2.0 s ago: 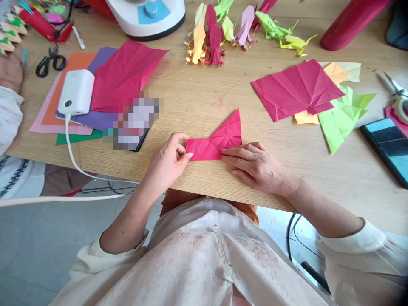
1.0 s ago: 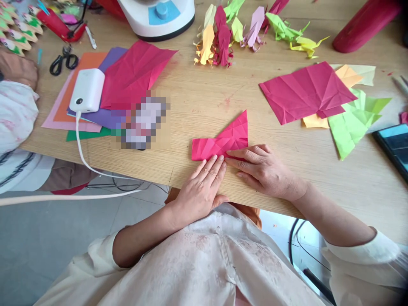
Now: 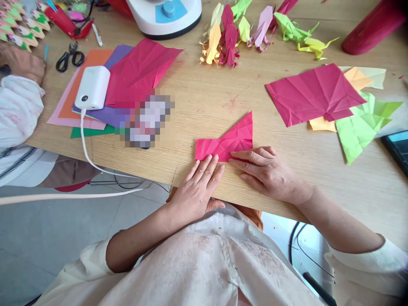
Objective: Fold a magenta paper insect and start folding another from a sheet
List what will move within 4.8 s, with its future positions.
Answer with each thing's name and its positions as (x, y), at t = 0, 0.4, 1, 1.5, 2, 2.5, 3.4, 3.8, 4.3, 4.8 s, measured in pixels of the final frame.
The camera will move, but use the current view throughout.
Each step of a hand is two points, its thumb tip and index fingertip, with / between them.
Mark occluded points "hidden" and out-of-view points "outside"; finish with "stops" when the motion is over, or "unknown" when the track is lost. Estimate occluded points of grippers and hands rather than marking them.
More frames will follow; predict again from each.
folded magenta paper: (231, 143) (232, 142) (232, 143) (229, 144) (227, 143) (217, 164) (231, 171) (231, 168) (228, 162) (216, 143)
left hand: (226, 206)/(224, 165) (223, 205)/(220, 165) (213, 197)/(210, 161) (206, 163)/(210, 155) (203, 134)/(200, 121) (214, 112)/(209, 123) (251, 122)/(239, 133) (252, 122)/(240, 132) (249, 115)/(238, 123) (225, 96)/(218, 102)
right hand: (242, 174)/(227, 162) (242, 175)/(227, 162) (242, 175)/(228, 160) (247, 155)/(239, 157) (268, 133)/(258, 145) (238, 157)/(240, 164) (241, 138)/(252, 156) (243, 133)/(254, 154) (244, 131)/(255, 152) (232, 146)/(239, 162)

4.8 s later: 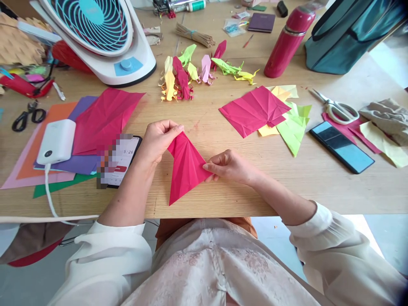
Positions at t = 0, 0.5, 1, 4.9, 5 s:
folded magenta paper: (186, 168) (181, 168) (188, 179) (200, 169) (201, 170)
left hand: (185, 128)/(180, 134) (185, 129)/(180, 135) (196, 141)/(196, 140) (209, 176)/(203, 151) (208, 176)/(203, 151)
right hand: (199, 168)/(210, 179) (202, 173)/(214, 185) (203, 179)/(201, 178) unknown

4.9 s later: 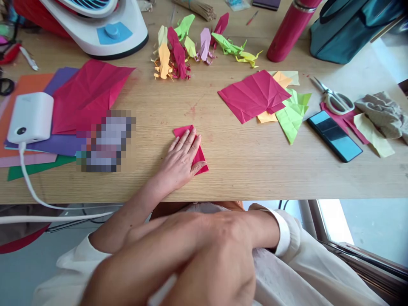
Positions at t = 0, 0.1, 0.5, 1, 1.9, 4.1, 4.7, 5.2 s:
folded magenta paper: (196, 155) (197, 156) (194, 155) (194, 153) (191, 163) (193, 161) (195, 159) (197, 154)
left hand: (205, 162)/(200, 137) (204, 162)/(200, 137) (203, 167)/(199, 136) (197, 156)/(198, 137) (196, 125)/(188, 103) (191, 142)/(196, 137) (200, 154)/(198, 132) (207, 164)/(199, 132)

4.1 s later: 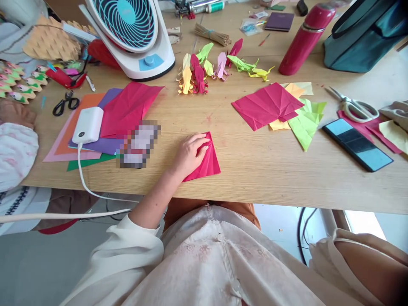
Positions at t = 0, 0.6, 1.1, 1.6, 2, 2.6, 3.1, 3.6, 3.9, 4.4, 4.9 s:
folded magenta paper: (207, 162) (209, 161) (210, 157) (206, 159) (202, 161) (205, 155) (211, 146) (217, 137) (219, 131) (204, 116) (190, 112)
white-handled scissors: (350, 104) (350, 104) (350, 104) (347, 102) (385, 88) (308, 106) (236, 118) (245, 113) (250, 111) (243, 114) (228, 134)
left hand: (206, 146)/(210, 142) (213, 157)/(212, 137) (220, 166)/(214, 137) (200, 143)/(202, 131) (209, 146)/(206, 130) (217, 129)/(207, 125) (220, 116)/(215, 113) (224, 133)/(225, 130) (225, 137)/(226, 132) (208, 114)/(208, 114) (189, 103)/(191, 105)

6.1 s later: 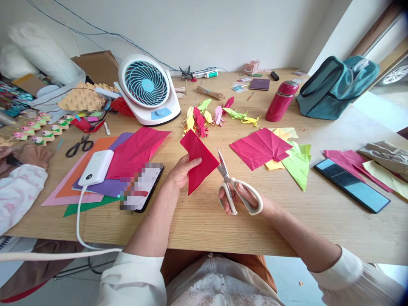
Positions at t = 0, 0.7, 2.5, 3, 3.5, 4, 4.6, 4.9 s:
folded magenta paper: (198, 160) (196, 160) (224, 212) (224, 210) (224, 210) (225, 211) (227, 220) (227, 221)
white-handled scissors: (229, 181) (227, 182) (262, 269) (261, 268) (260, 269) (259, 261) (258, 267) (257, 265)
left hand: (204, 160)/(205, 155) (204, 161)/(203, 154) (238, 220)/(235, 195) (238, 220)/(234, 195) (236, 220)/(234, 194) (237, 220)/(235, 195) (238, 231)/(240, 203) (239, 233)/(237, 205)
right hand: (236, 184)/(220, 198) (233, 186)/(220, 199) (275, 276)/(253, 300) (274, 275)/(254, 297) (275, 277)/(256, 298) (271, 267)/(251, 284) (270, 271)/(254, 294) (270, 271)/(251, 291)

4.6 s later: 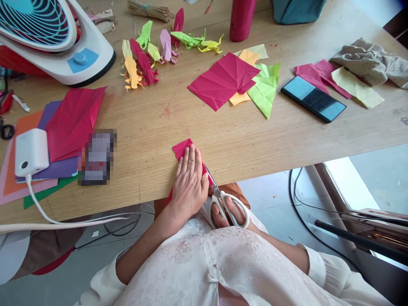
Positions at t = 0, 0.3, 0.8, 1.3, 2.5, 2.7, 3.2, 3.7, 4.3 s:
folded magenta paper: (191, 167) (192, 168) (193, 172) (195, 172) (200, 178) (201, 179) (201, 182) (202, 185) (204, 188)
left hand: (204, 174)/(202, 149) (205, 175)/(200, 152) (206, 179)/(202, 154) (202, 178)/(199, 154) (202, 185)/(202, 160) (198, 179)/(201, 158) (196, 174)/(201, 154) (197, 178)/(198, 153) (198, 180)/(199, 154)
right hand: (226, 195)/(217, 214) (227, 195)/(215, 213) (226, 196)/(216, 214) (226, 197)/(215, 215) (221, 194)/(209, 211) (221, 194)/(209, 211) (222, 193)/(209, 210) (223, 194)/(212, 211) (224, 194)/(214, 212)

